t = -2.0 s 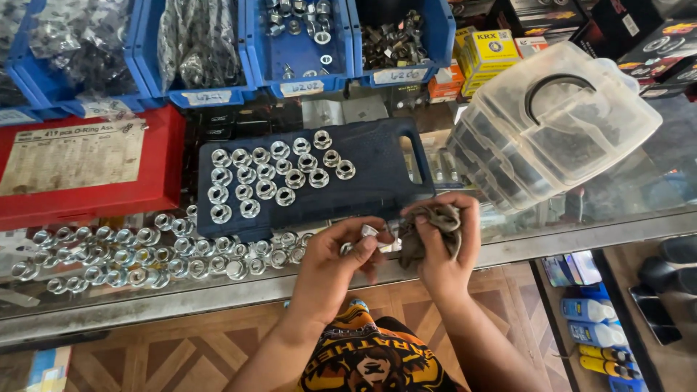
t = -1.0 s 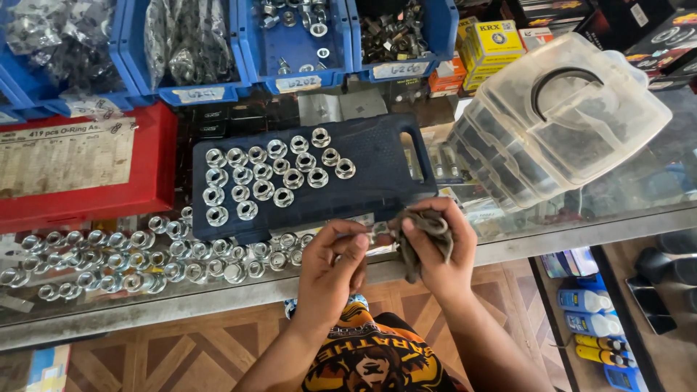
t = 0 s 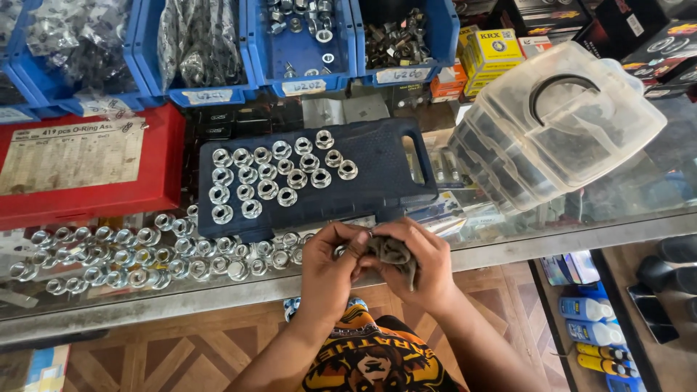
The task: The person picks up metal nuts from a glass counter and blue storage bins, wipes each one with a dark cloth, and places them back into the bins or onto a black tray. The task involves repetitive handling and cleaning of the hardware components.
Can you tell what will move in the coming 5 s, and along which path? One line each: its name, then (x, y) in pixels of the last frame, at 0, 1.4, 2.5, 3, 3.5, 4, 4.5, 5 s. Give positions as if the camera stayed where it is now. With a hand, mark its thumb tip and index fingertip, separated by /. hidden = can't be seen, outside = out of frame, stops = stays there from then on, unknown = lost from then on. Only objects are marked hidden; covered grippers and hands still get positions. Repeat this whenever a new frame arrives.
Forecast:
dark wiping cloth: (392, 255) (395, 206) (421, 260) (406, 252) (414, 250) (405, 254) (406, 276) (409, 254)
silver flange nut: (340, 252) (361, 246) (394, 252) (391, 252) (389, 253) (382, 252) (381, 259) hidden
left hand: (363, 237)/(364, 244) (360, 259)/(359, 216) (393, 263)/(396, 241) (390, 268)/(385, 241) (398, 268)/(386, 241) (374, 253)/(379, 239) (379, 267)/(383, 251) (387, 269)/(379, 245)
right hand: (372, 261)/(379, 229) (372, 206)/(361, 176) (401, 247)/(405, 235) (399, 244)/(394, 234) (403, 247)/(397, 231) (390, 268)/(397, 222) (398, 280)/(396, 265) (381, 256)/(390, 249)

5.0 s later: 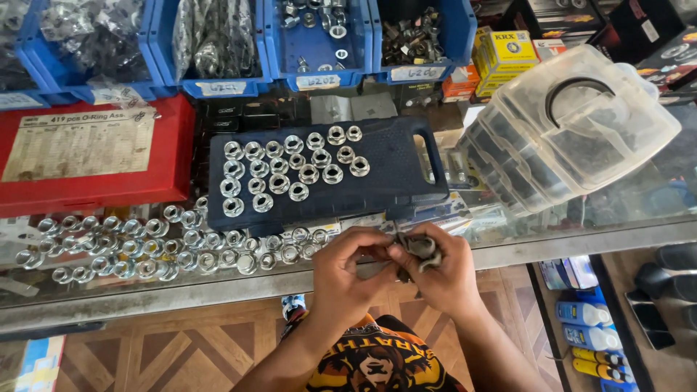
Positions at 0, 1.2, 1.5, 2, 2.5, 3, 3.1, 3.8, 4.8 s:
dark wiping cloth: (418, 249) (453, 201) (454, 250) (462, 256) (464, 255) (465, 257) (466, 255) (466, 261) (407, 272)
left hand: (396, 264)/(388, 240) (271, 150)/(268, 143) (323, 35)/(329, 33) (309, 53)/(306, 48) (330, 68)/(316, 52) (320, 65)/(311, 49) (317, 60)/(312, 55) (318, 18)/(323, 1) (368, 239)/(363, 235)
right hand: (390, 251)/(398, 245) (431, 194)/(437, 180) (444, 236)/(453, 224) (457, 235)/(468, 231) (458, 231)/(468, 228) (460, 231)/(470, 228) (460, 231)/(470, 228) (460, 234)/(469, 232) (379, 269)/(401, 242)

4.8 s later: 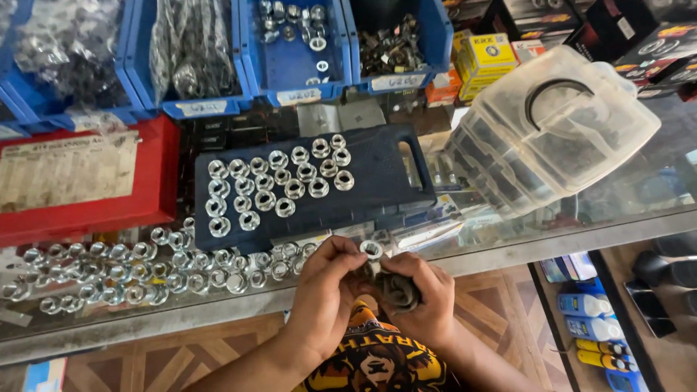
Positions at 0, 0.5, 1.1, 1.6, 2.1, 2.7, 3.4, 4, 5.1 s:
dark wiping cloth: (396, 289) (415, 290) (418, 275) (383, 281) (410, 255) (409, 253) (396, 256) (385, 260) (371, 253)
silver flange nut: (370, 250) (381, 265) (389, 250) (408, 243) (427, 237) hidden hidden hidden (340, 145)
left hand: (356, 257)/(352, 253) (351, 247)/(363, 238) (362, 251)/(380, 240) (362, 269)/(366, 264) (368, 268)/(376, 261) (386, 270)/(380, 250) (373, 264)/(374, 240) (386, 150)/(381, 132) (295, 294)/(302, 285)
right hand: (369, 286)/(389, 259) (384, 276)/(392, 260) (396, 273)/(395, 239) (388, 283)/(371, 254) (405, 243)/(414, 215) (414, 232)/(406, 228) (388, 237)/(389, 225) (386, 243)/(394, 230) (373, 235)/(379, 231)

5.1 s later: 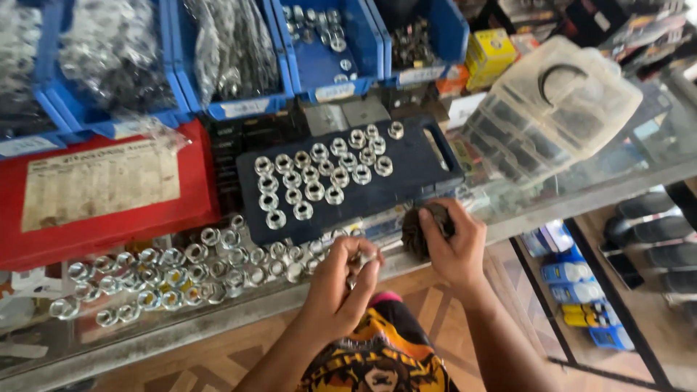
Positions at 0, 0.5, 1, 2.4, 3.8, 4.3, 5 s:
dark wiping cloth: (424, 229) (423, 229) (393, 254) (404, 265) (400, 278) (437, 209) (419, 271)
silver flange nut: hidden (381, 261) hidden hidden hidden (417, 195) (405, 151)
left hand: (369, 269)/(373, 260) (390, 275)/(388, 250) (378, 269)/(373, 219) (381, 266)/(374, 233) (389, 264)/(370, 273) (387, 266)/(385, 256) (380, 282)/(374, 237)
right hand: (424, 212)/(428, 208) (419, 212)/(425, 208) (386, 249)/(385, 237) (389, 276)/(387, 252) (382, 271)/(377, 252) (422, 206)/(419, 180) (394, 266)/(392, 245)

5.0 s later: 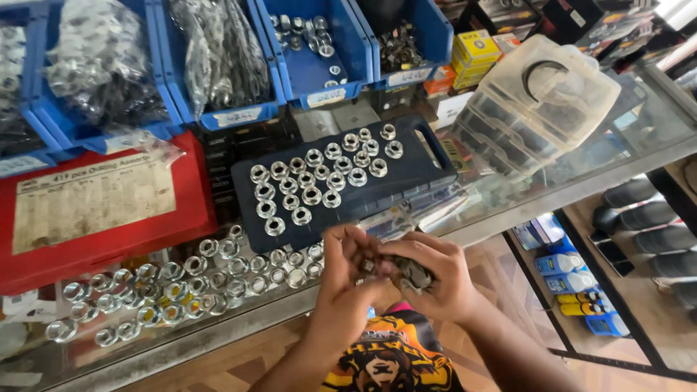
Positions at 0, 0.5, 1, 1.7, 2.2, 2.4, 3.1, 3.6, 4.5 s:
dark wiping cloth: (412, 272) (440, 264) (440, 271) (429, 273) (434, 243) (441, 198) (411, 149) (410, 153) (439, 266)
silver flange nut: (368, 265) (418, 242) hidden hidden (405, 232) (417, 191) (390, 150) (393, 152) (396, 146)
left hand: (374, 286)/(365, 241) (395, 270)/(402, 234) (416, 252)/(420, 247) (409, 248)/(400, 242) (403, 254)/(404, 229) (406, 254)/(401, 231) (408, 263)/(407, 251) (406, 264)/(407, 252) (410, 250)/(415, 235)
right hand: (387, 269)/(384, 248) (417, 256)/(427, 245) (418, 272)/(428, 247) (414, 262)/(422, 238) (416, 249)/(411, 226) (418, 203)/(420, 184) (391, 164)/(393, 145) (394, 159)/(397, 147) (423, 262)/(428, 257)

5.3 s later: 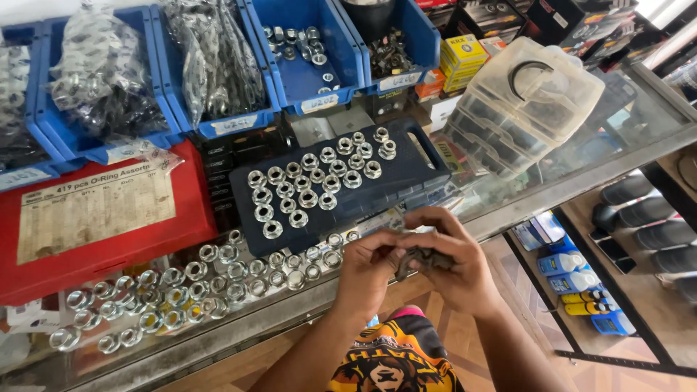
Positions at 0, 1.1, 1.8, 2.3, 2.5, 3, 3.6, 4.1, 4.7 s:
dark wiping cloth: (425, 259) (426, 251) (442, 237) (464, 166) (475, 192) (473, 195) (476, 197) (475, 191) (478, 205)
silver flange nut: hidden hidden (415, 228) (399, 168) stops
left hand: (404, 249)/(408, 240) (407, 252)/(402, 242) (407, 242)/(408, 235) (423, 273)/(424, 265) (381, 231)/(382, 222) (318, 61)/(320, 43) (326, 71)/(324, 26) (332, 59)/(331, 49) (297, 58)/(319, 71)
right hand: (411, 260)/(402, 242) (418, 254)/(423, 226) (421, 235)/(429, 212) (448, 162)/(457, 150) (461, 187)/(466, 180) (460, 189)/(466, 182) (466, 188)/(470, 186) (464, 185)/(468, 180) (463, 195)/(469, 191)

